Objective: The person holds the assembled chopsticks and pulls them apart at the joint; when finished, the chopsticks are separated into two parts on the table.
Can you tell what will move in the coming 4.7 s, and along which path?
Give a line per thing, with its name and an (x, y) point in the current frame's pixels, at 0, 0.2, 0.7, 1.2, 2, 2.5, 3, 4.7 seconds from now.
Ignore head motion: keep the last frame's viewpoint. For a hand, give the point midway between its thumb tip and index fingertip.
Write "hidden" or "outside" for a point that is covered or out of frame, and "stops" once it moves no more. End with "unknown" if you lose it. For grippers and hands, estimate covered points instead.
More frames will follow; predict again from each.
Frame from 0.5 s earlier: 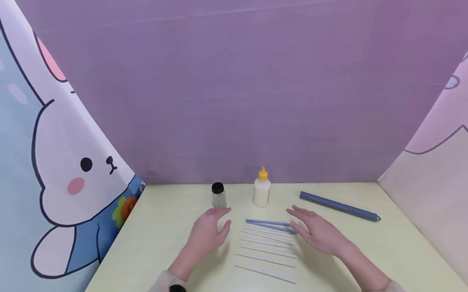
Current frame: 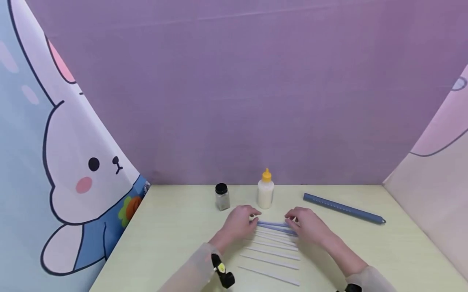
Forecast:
blue chopstick half: (263, 223) (263, 223) (269, 222) (269, 215) (270, 228) (263, 224) (264, 219) hidden
blue chopstick half: (282, 225) (282, 225) (285, 223) (282, 216) (277, 228) (270, 224) (270, 219) hidden
left hand: (257, 217) (263, 216) (267, 222) (268, 218) (264, 230) (259, 227) (259, 225) unknown
right hand: (283, 221) (287, 224) (287, 226) (281, 219) (278, 234) (271, 231) (271, 228) unknown

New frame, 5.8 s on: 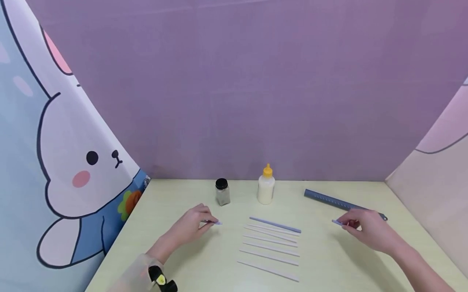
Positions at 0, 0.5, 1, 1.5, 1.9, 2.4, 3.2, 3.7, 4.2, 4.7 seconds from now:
blue chopstick half: (343, 224) (343, 235) (344, 238) (357, 242) stops
blue chopstick half: (262, 221) (262, 221) (262, 221) (262, 221) (262, 221) (262, 221) (270, 225) (271, 213) (268, 211) (267, 215)
blue chopstick half: (288, 228) (288, 228) (288, 228) (288, 228) (288, 228) (288, 228) (281, 225) (280, 213) (273, 211) (273, 215)
left hand: (215, 224) (216, 227) (217, 230) (234, 220) (256, 216) (267, 219) (267, 226) (268, 217) (263, 215) (262, 219)
right hand: (339, 226) (337, 237) (338, 240) (326, 225) (301, 220) (286, 225) (281, 228) (279, 217) (271, 219) (269, 222)

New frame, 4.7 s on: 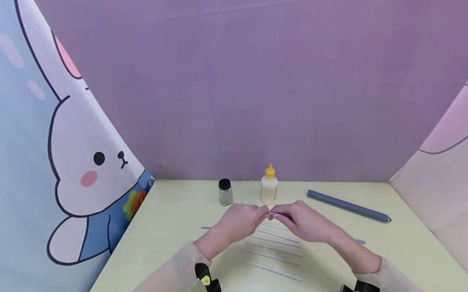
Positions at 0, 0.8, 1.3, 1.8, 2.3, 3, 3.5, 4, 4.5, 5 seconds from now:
blue chopstick half: (268, 213) (273, 220) (271, 220) (271, 219) (272, 220) (269, 223) (270, 210) (271, 218) (271, 223) (247, 204)
blue chopstick half: (276, 214) (280, 221) (277, 220) (275, 221) (275, 222) (272, 223) (273, 212) (274, 220) (276, 228) (301, 201)
left hand: (264, 218) (267, 224) (264, 227) (264, 225) (263, 228) (258, 229) (262, 218) (264, 229) (264, 235) (241, 220)
right hand: (271, 222) (277, 228) (279, 226) (274, 225) (273, 229) (276, 219) (272, 218) (276, 230) (278, 237) (302, 209)

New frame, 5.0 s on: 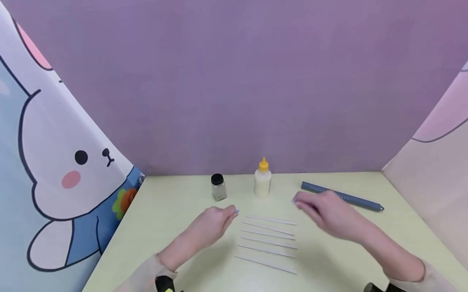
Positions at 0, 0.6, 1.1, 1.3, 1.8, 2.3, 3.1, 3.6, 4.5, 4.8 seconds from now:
blue chopstick half: (235, 212) (207, 224) (203, 240) (205, 243) (207, 241) (196, 239) stops
blue chopstick half: (296, 201) (327, 211) (347, 236) (348, 241) (345, 244) (359, 249) stops
white chopstick half: (258, 218) (258, 218) (258, 218) (258, 218) (258, 218) (258, 218) (258, 218) (267, 218) (268, 213) (266, 209)
white chopstick half: (284, 222) (284, 222) (284, 222) (284, 222) (284, 222) (284, 222) (284, 222) (277, 219) (273, 213) (271, 209)
left hand: (234, 218) (215, 225) (209, 236) (210, 237) (212, 236) (212, 228) (259, 216) (264, 219) (266, 217) (264, 214)
right hand: (297, 205) (324, 210) (338, 231) (337, 236) (336, 241) (332, 228) (281, 215) (277, 218) (273, 215) (270, 212)

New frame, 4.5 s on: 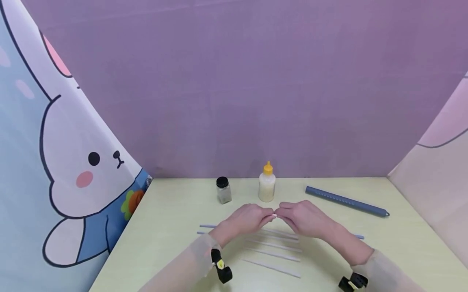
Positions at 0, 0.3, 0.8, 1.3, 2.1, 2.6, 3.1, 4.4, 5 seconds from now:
white chopstick half: (272, 215) (270, 210) (266, 214) (264, 214) (267, 213) (268, 215) (243, 211) (216, 244) (217, 237)
white chopstick half: (276, 215) (275, 210) (271, 214) (269, 214) (272, 212) (274, 215) (300, 195) (349, 247) (350, 245)
left hand: (270, 219) (268, 216) (264, 218) (264, 220) (265, 219) (264, 222) (242, 215) (217, 246) (218, 237)
right hand: (276, 218) (273, 214) (271, 215) (269, 216) (274, 215) (272, 218) (295, 200) (347, 250) (346, 246)

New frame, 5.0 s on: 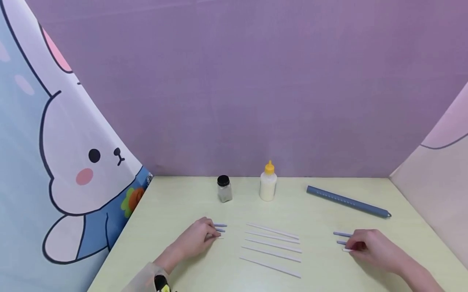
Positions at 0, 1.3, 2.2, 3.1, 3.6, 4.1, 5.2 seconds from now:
white chopstick half: (260, 228) (269, 226) (271, 211) (270, 208) (243, 198) (221, 218) (213, 241)
white chopstick half: (287, 235) (279, 228) (275, 210) (274, 207) (302, 190) (332, 199) (350, 257)
left hand: (217, 237) (268, 225) (269, 217) (266, 213) (245, 204) (222, 220) (214, 241)
right hand: (346, 251) (280, 230) (277, 218) (278, 215) (299, 199) (329, 203) (347, 260)

